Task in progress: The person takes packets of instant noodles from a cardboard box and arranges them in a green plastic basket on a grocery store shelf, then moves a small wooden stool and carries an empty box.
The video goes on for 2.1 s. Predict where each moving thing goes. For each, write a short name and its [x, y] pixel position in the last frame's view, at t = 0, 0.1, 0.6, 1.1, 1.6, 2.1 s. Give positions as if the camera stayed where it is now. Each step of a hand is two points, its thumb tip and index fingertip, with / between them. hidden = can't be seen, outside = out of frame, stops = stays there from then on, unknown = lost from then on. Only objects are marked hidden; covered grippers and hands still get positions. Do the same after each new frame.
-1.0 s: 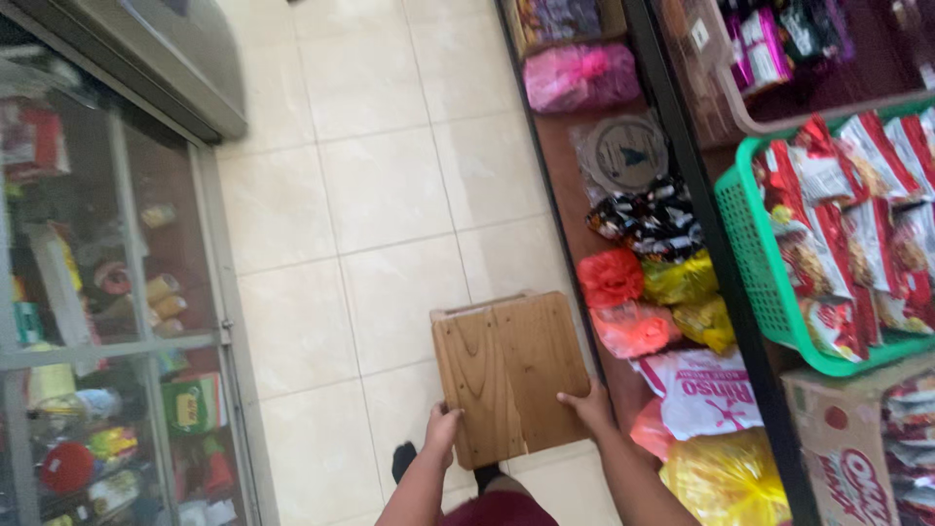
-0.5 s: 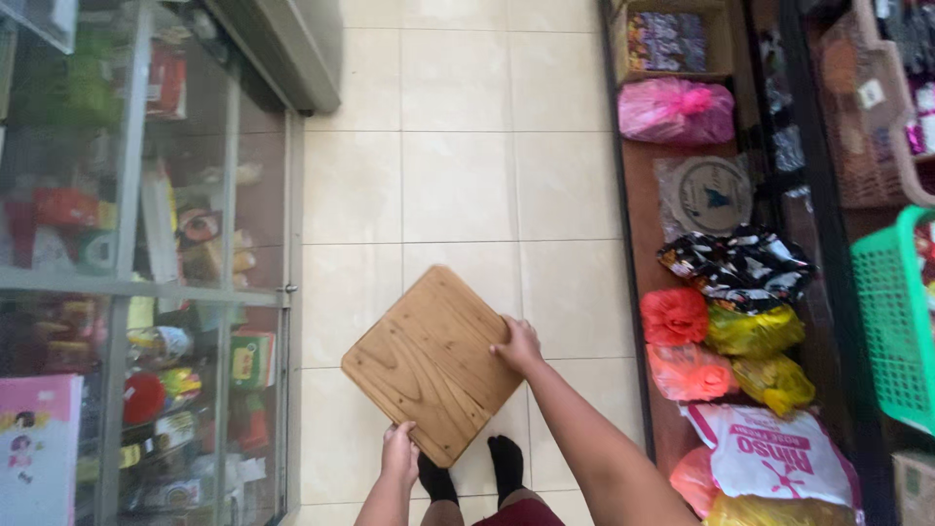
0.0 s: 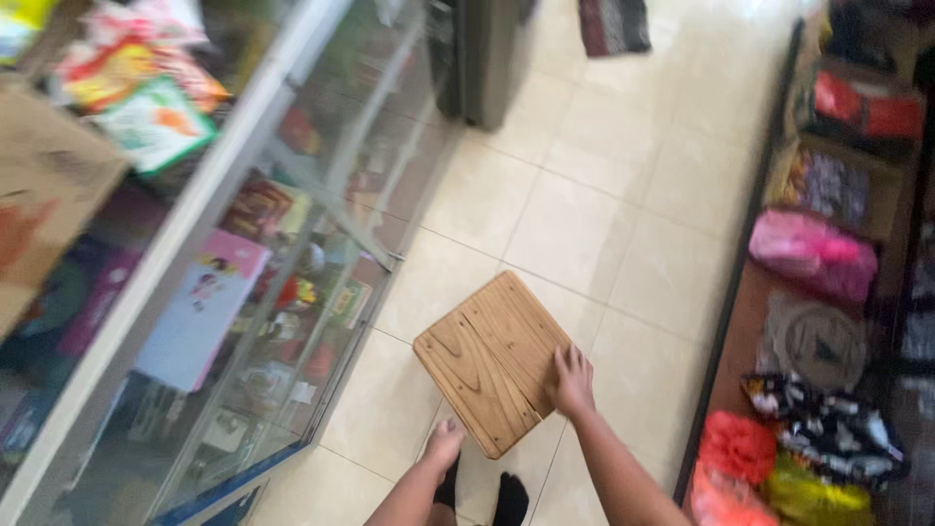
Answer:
small wooden stool: [494, 362] [503, 363] [557, 354] stops
left hand: [465, 425]/[460, 416] [465, 436]/[463, 425] [419, 416]/[422, 436] [474, 395]/[472, 414] [595, 318]/[580, 325] [574, 261]/[560, 278]
right hand: [546, 382]/[555, 338] [540, 416]/[543, 362] [576, 410]/[590, 414] [631, 438]/[638, 439] [698, 412]/[703, 414] [710, 405]/[712, 405]

